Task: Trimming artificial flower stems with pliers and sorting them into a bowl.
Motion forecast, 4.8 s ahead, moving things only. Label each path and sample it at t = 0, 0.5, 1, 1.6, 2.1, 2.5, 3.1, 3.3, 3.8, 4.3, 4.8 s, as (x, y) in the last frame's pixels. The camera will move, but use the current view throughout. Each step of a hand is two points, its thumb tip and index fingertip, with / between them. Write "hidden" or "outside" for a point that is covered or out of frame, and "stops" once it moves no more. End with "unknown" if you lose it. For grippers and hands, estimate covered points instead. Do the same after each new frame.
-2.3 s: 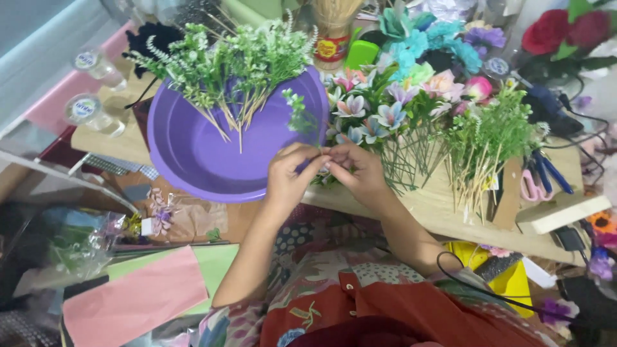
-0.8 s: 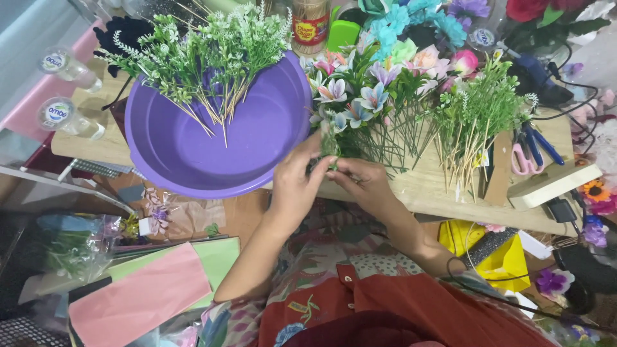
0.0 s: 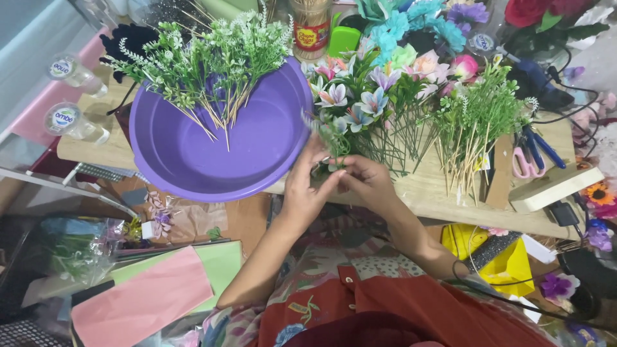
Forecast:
green sprig with white fern tip on a stick: (329, 141) (333, 145) (357, 180) (364, 165) (369, 172) (369, 176) (366, 187) (366, 189) (358, 193) (352, 186) (342, 159)
left hand: (346, 171)/(317, 133) (333, 169)/(322, 145) (338, 175)/(339, 168) (350, 180)/(357, 179) (348, 181)/(354, 176) (356, 189)/(355, 184) (342, 178)/(348, 182) (350, 184)/(352, 181) (346, 181)/(345, 183) (350, 186)/(350, 174) (329, 167)/(330, 153)
right hand: (338, 174)/(335, 164) (329, 177)/(334, 168) (346, 173)/(353, 178) (356, 175)/(351, 163) (355, 187)/(354, 172) (351, 179)/(357, 170) (357, 184)/(367, 184) (358, 178)/(364, 181) (350, 192)/(350, 194) (360, 189)/(360, 186) (407, 165)/(425, 130)

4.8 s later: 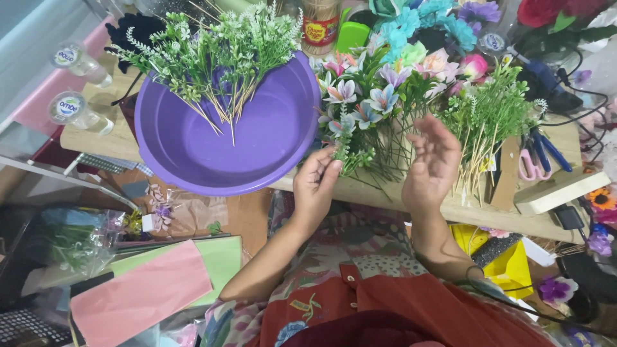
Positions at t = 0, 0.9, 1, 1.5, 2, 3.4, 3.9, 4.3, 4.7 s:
green sprig with white fern tip on a stick: (349, 154) (342, 140) (342, 142) (344, 151) (339, 157) (375, 152) (494, 121) hidden hidden
left hand: (336, 162)/(337, 148) (356, 159)/(335, 140) (356, 162)/(335, 141) (360, 168)/(342, 139) (346, 161)/(337, 133) (375, 174)/(353, 126) (371, 176)/(373, 158) (327, 161)/(332, 150) (247, 110)/(246, 106)
right hand: (416, 162)/(435, 126) (349, 181)/(352, 166) (351, 182)/(351, 173) (355, 183)/(353, 174) (353, 189)/(352, 181) (392, 179)/(393, 172) (484, 141)/(491, 137) (494, 135)/(513, 122) (383, 109)/(387, 101)

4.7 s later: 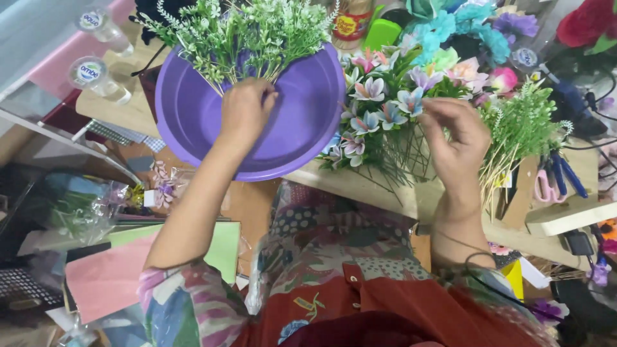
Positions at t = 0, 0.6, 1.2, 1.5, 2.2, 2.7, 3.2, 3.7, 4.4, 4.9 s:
sprig with white blossoms and fern tip on a stick: hidden hidden (218, 48) (246, 65) (303, 110) (316, 116) (344, 151) (353, 138) (360, 128) (363, 122)
left hand: (273, 96)/(272, 92) (255, 95)/(248, 90) (231, 74)/(226, 70) (259, 89)/(252, 82) (319, 117)/(329, 120) (330, 125)/(325, 119) (345, 147)/(345, 125) (336, 137)/(340, 128) (347, 155)/(344, 147) (360, 151)/(355, 143)
right hand: (418, 112)/(424, 103) (334, 123)/(331, 117) (339, 121)/(334, 116) (325, 130)/(321, 123) (335, 152)/(332, 144) (340, 166)/(338, 154) (350, 153)/(355, 149) (356, 141)/(358, 134) (369, 130)/(364, 134) (388, 150)/(393, 138)

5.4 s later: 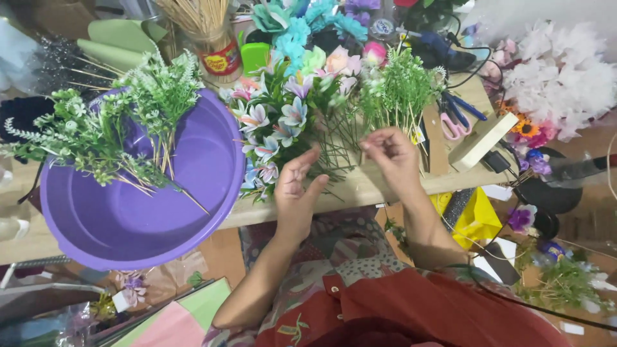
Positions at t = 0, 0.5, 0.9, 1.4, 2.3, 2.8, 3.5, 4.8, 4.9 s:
sprig with white blossoms and fern tip on a stick: (371, 108) (394, 102) hidden hidden hidden hidden hidden hidden hidden
white-tipped leafy sprig on a stick: (168, 181) (168, 181) (168, 181) (160, 172) (214, 162) (412, 102) (375, 112) hidden hidden
left hand: (329, 175)/(314, 152) (312, 179)/(309, 172) (184, 186)/(181, 189) (180, 181)/(172, 182) (247, 188)/(245, 186) (256, 185)/(258, 180) (249, 190)/(251, 186) (159, 157)/(154, 152) (160, 158)/(157, 153)
right hand: (363, 143)/(369, 135) (396, 134)/(406, 124) (333, 124)/(335, 119) (226, 191)/(223, 190) (251, 194)/(245, 182) (413, 122)/(419, 116) (365, 141)/(365, 135) (254, 187)/(250, 185) (253, 190)/(250, 188)

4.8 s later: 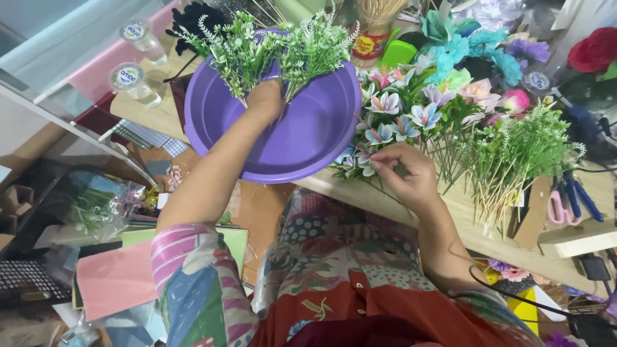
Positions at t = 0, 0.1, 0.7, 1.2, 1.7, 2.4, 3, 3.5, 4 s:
green leafy sprig on a stick: hidden hidden (295, 71) (358, 110) (407, 122) (539, 165) hidden hidden hidden
sparse yellow-green sprig on a stick: hidden hidden (288, 70) (347, 104) (296, 91) (305, 115) (436, 162) (466, 157) (517, 150)
left hand: (280, 100)/(279, 95) (281, 101)/(281, 96) (301, 96)/(301, 87) (355, 150)/(356, 140) (310, 126)/(308, 116) (324, 149)/(319, 145) (446, 197)/(444, 188) (446, 199)/(445, 168) (422, 191)/(428, 184)
right hand: (370, 160)/(369, 157) (368, 162)/(368, 158) (360, 147)/(360, 133) (358, 150)/(358, 142) (391, 152)/(392, 145) (526, 182)/(541, 175) (437, 200)/(442, 191) (458, 190)/(462, 187) (502, 182)/(510, 176)

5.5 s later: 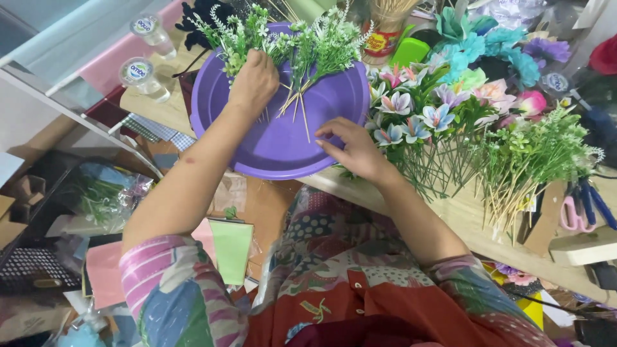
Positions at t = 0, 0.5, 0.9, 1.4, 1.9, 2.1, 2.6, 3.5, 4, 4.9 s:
small pale green sprig on a stick: (253, 60) (316, 87) (353, 97) (371, 103) (510, 137) (542, 165) hidden hidden hidden hidden
small dark green sprig with white tips: hidden hidden hidden (328, 125) (328, 125) (328, 125) (328, 125) (313, 98) (384, 148) (544, 181)
left hand: (261, 83)/(259, 76) (324, 113)/(322, 106) (342, 138)/(346, 124) (346, 143)/(357, 129) (307, 119)/(308, 116) (309, 120)/(311, 118) (308, 124)/(306, 124) (311, 114)/(309, 110) (386, 166)/(376, 160) (377, 158)/(384, 154)
right hand: (319, 143)/(314, 136) (333, 120)/(322, 119) (341, 142)/(337, 134) (347, 149)/(347, 136) (480, 164)/(496, 151) (525, 188)/(543, 179) (536, 167)/(544, 167) (378, 128)/(375, 123) (374, 172)/(383, 164) (533, 195)/(546, 191)

